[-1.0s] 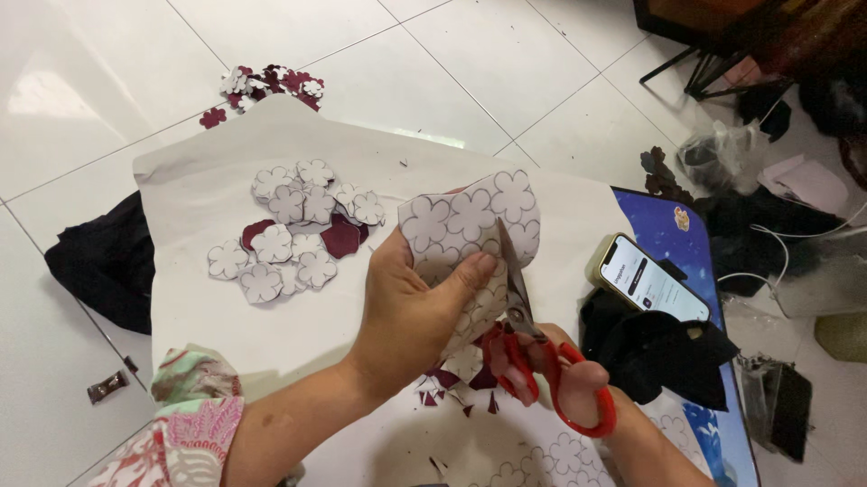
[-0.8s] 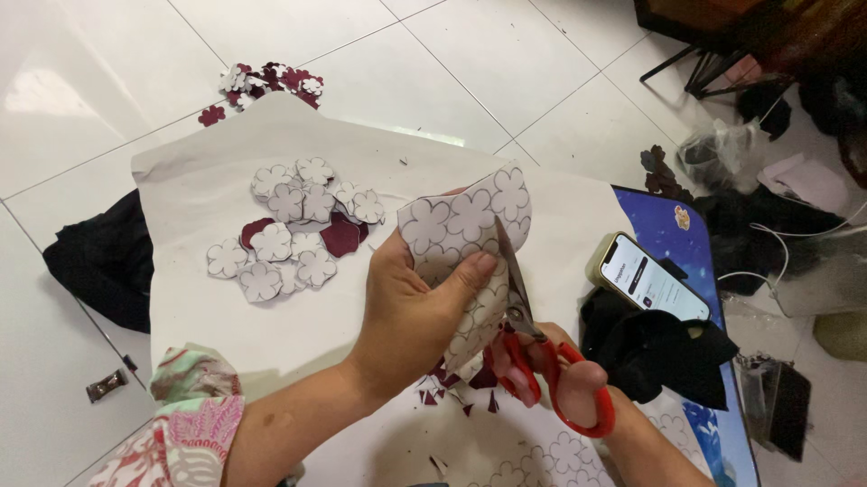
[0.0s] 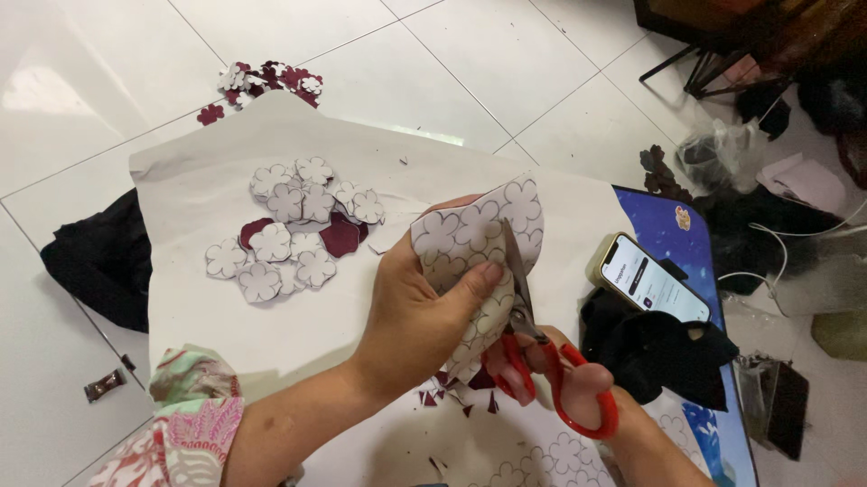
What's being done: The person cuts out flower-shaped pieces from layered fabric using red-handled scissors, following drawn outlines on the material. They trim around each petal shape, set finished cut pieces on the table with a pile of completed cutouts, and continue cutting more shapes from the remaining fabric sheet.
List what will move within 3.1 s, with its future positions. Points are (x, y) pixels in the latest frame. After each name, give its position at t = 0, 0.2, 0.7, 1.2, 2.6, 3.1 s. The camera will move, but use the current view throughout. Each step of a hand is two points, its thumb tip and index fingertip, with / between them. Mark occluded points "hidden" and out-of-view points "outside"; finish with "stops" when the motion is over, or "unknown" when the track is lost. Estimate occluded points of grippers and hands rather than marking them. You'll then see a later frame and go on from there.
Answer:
left hand: (497, 267)/(495, 222) (496, 263)/(496, 230) (497, 269)/(492, 222) (497, 263)/(499, 213) (505, 277)/(506, 213) (509, 285)/(508, 213)
right hand: (623, 371)/(521, 379) (620, 366)/(520, 378) (606, 367)/(509, 369) (611, 368)/(505, 373) (587, 362)/(502, 359) (614, 368)/(507, 360)

